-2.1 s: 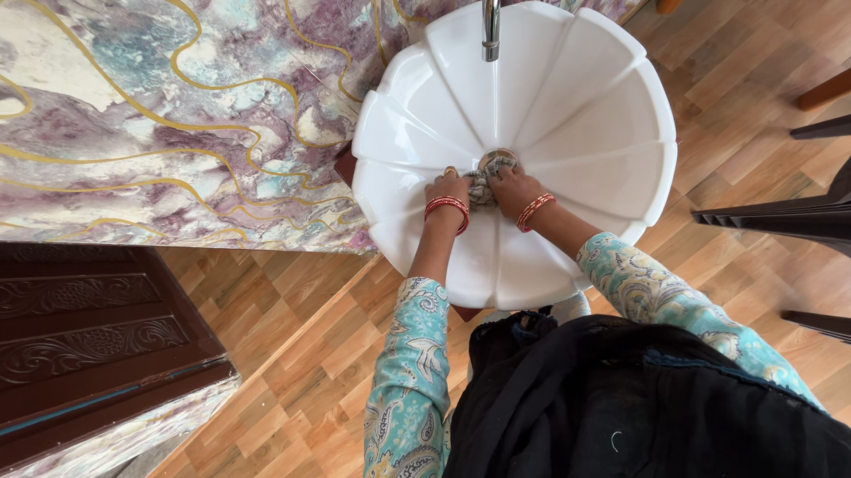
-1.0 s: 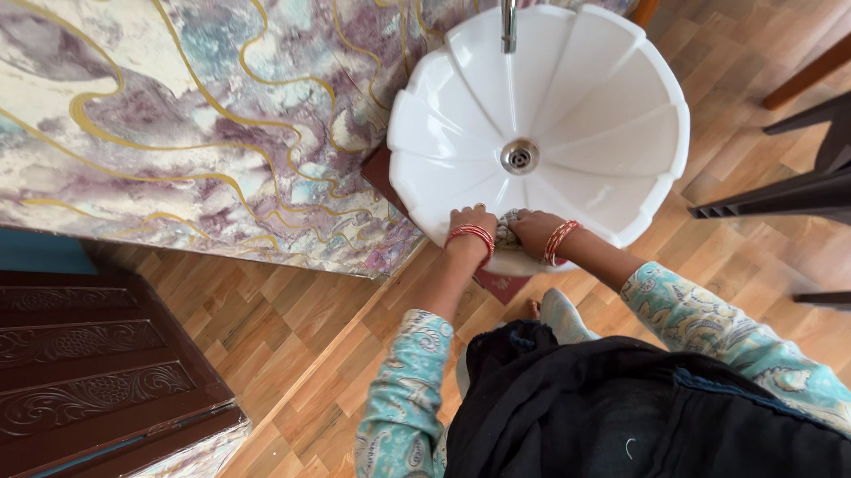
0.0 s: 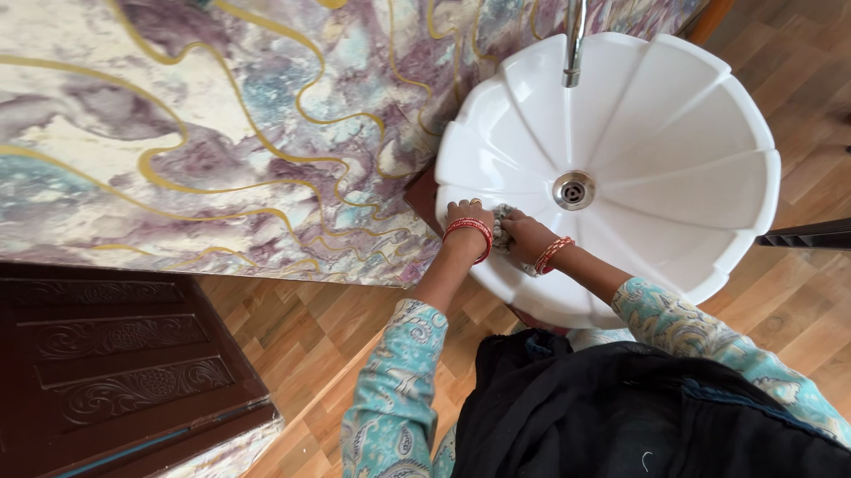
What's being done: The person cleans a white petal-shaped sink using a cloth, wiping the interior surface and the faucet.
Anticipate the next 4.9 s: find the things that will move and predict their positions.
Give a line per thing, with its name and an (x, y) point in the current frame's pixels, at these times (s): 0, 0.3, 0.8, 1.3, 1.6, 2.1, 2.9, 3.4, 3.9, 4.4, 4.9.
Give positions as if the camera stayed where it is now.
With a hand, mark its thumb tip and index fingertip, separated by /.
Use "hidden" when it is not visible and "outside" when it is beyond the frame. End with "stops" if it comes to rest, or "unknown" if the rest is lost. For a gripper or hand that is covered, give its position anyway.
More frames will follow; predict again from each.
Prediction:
grey striped cleaning cloth: (501, 226) (475, 236) (504, 232) (487, 206) (556, 198) (568, 184) (586, 266) (591, 280) (562, 200) (571, 222) (598, 290)
left hand: (476, 245)/(479, 228) (452, 239)/(461, 233) (483, 243)/(481, 238) (479, 218)/(476, 215) (537, 210)/(536, 209) (548, 207)/(554, 180) (558, 287)/(558, 278) (566, 297)/(572, 286) (555, 234)/(548, 206) (557, 248)/(558, 229) (581, 305)/(580, 288)
right hand: (508, 247)/(500, 231) (494, 250)/(488, 239) (507, 252)/(508, 238) (500, 222)/(488, 207) (563, 203)/(553, 186) (584, 197)/(576, 172) (617, 289)/(595, 269) (618, 295)/(601, 285) (579, 217)/(570, 195) (585, 236)/(568, 217) (635, 293)/(615, 285)

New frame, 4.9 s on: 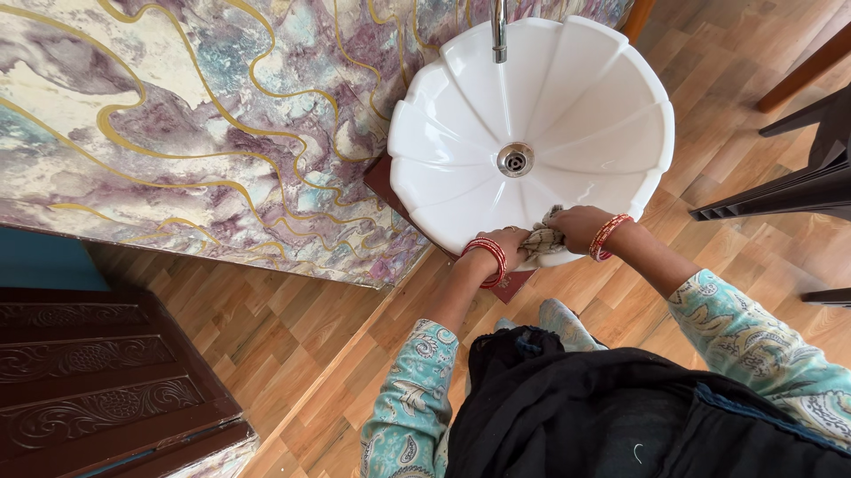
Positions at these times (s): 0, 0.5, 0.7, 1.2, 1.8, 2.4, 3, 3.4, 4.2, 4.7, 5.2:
grey striped cleaning cloth: (541, 239) (525, 196) (517, 180) (519, 184) (533, 239) (512, 199) (492, 222) (487, 232) (469, 200) (449, 198) (467, 167)
left hand: (524, 252)/(526, 240) (521, 221)/(513, 200) (517, 218)/(509, 187) (516, 214)/(508, 187) (517, 254)/(513, 247) (498, 241)/(500, 207) (476, 238)/(472, 224) (466, 234)/(472, 227) (444, 216)/(449, 198) (429, 204)/(432, 201) (447, 188)/(448, 176)
right hand: (573, 238)/(557, 234) (537, 206)/(532, 190) (533, 192)/(524, 175) (533, 188)/(523, 175) (555, 243)/(536, 229) (525, 215)/(515, 188) (509, 225)/(496, 206) (505, 242)/(490, 227) (484, 213)/(479, 194) (453, 219)/(450, 202) (467, 189)/(466, 176)

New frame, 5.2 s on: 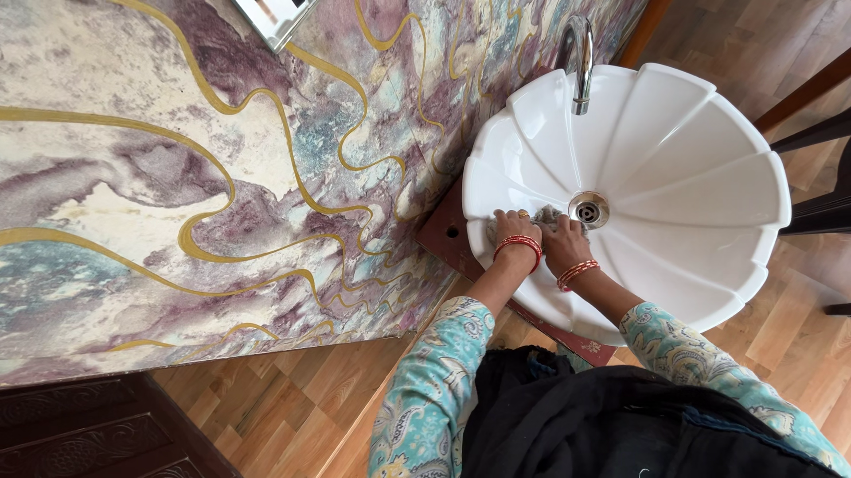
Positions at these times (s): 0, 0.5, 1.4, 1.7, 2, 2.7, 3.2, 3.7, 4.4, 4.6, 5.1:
grey striped cleaning cloth: (544, 222) (506, 223) (485, 188) (524, 197) (533, 188) (548, 182) (502, 149) (534, 170) (528, 128) (542, 158) (572, 113)
left hand: (528, 246)/(524, 232) (495, 248)/(487, 231) (477, 204)/(475, 192) (530, 215)/(527, 205) (523, 215)/(523, 209) (540, 203)/(540, 196) (496, 167)/(494, 162) (530, 196)/(528, 193) (525, 170)/(522, 160) (542, 194)/(540, 187) (561, 155)/(561, 137)
right hand: (544, 245)/(538, 229) (512, 246)/(505, 228) (499, 205)/(493, 187) (535, 216)/(531, 198) (537, 206)/(533, 190) (556, 202)/(551, 187) (512, 167)/(507, 150) (552, 189)/(541, 176) (549, 153)/(535, 130) (572, 183)/(553, 165) (590, 130)/(583, 112)

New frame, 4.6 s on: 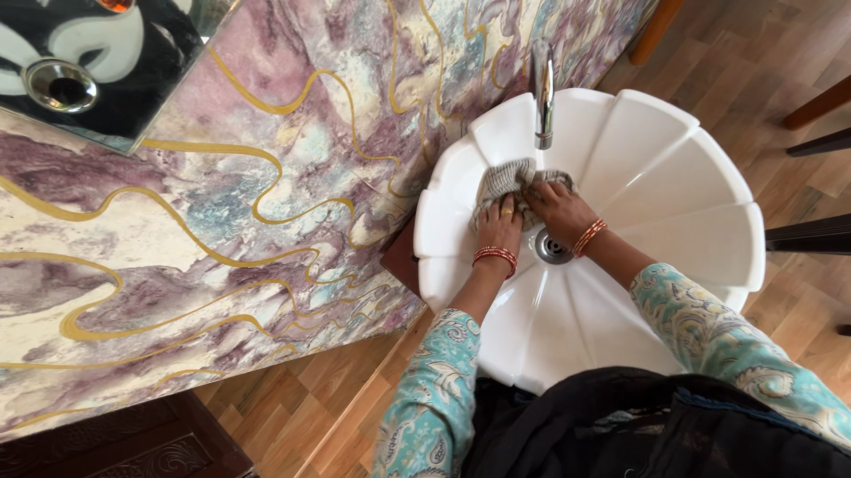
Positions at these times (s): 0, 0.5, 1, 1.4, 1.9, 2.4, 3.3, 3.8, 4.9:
grey striped cleaning cloth: (517, 183) (548, 138) (557, 182) (556, 115) (562, 177) (591, 169) (577, 226) (623, 284) (570, 293)
left hand: (516, 222)/(516, 211) (536, 183)/(539, 160) (551, 218)/(554, 205) (534, 171)/(535, 157) (557, 225)/(560, 196) (572, 216)/(582, 199) (566, 257)/(558, 220) (608, 312)/(607, 284) (561, 314)/(555, 295)
right hand: (545, 216)/(526, 194) (565, 163)/(558, 142) (574, 206)/(567, 198) (555, 146)/(546, 122) (586, 197)/(576, 186) (607, 196)/(602, 185) (600, 237)/(586, 212) (646, 281)/(626, 264) (599, 297)/(573, 284)

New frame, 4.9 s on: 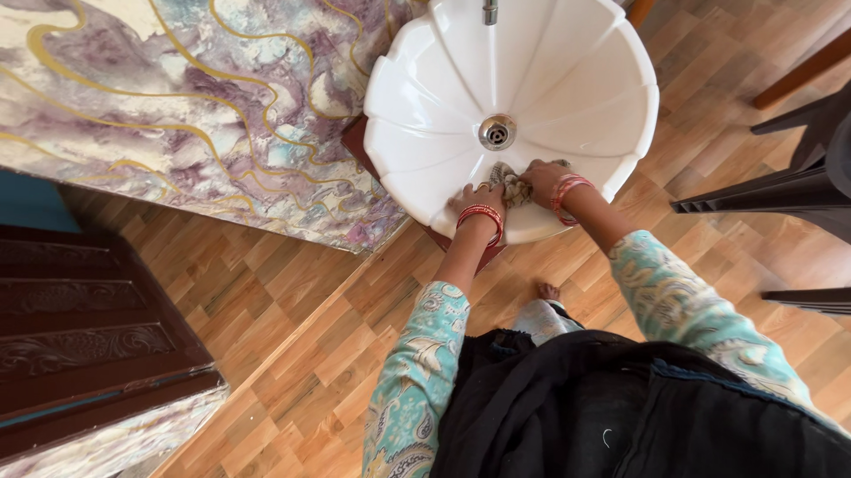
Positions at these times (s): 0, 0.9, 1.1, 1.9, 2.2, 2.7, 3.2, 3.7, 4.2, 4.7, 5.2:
grey striped cleaning cloth: (512, 186) (499, 153) (508, 177) (494, 194) (487, 203) (447, 185) (462, 165) (479, 185) (476, 105) (487, 134) (487, 137)
left hand: (499, 202)/(499, 189) (492, 179)/(488, 172) (497, 200)/(496, 189) (480, 218)/(480, 207) (471, 221)/(472, 214) (422, 194)/(437, 180) (442, 181)/(446, 171) (466, 195)/(470, 193) (465, 124)/(467, 117) (485, 172)/(482, 158) (479, 148)/(475, 126)
right hand: (538, 189)/(517, 180) (526, 160)/(507, 154) (534, 180)/(516, 179) (513, 211)/(502, 201) (499, 221)/(497, 213) (454, 207)/(457, 197) (469, 198)/(472, 176) (508, 208)/(499, 200) (498, 117)/(486, 89) (501, 168)/(496, 145) (498, 151)/(489, 128)

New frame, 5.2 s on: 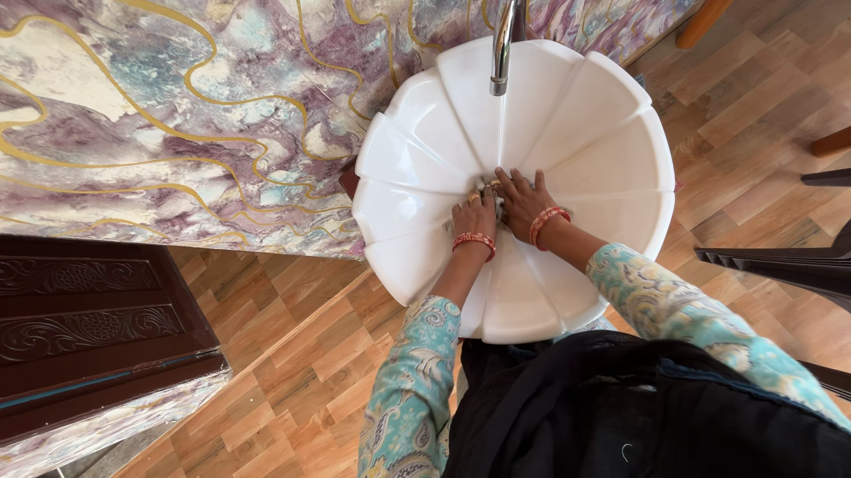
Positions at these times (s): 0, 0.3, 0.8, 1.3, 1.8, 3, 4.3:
grey striped cleaning cloth: (497, 199) (500, 207) (508, 263) (515, 283) (514, 245) (554, 255) (560, 260)
left hand: (487, 209)/(487, 185) (490, 227)/(490, 197) (492, 281)/(500, 255) (498, 304)/(502, 282) (508, 272)/(496, 252) (552, 270)/(540, 254) (558, 278)/(545, 265)
right hand: (506, 217)/(501, 190) (514, 225)/(505, 196) (537, 276)/(518, 251) (548, 292)/(539, 286) (538, 263)/(525, 242) (588, 252)/(581, 250) (588, 252)/(573, 252)

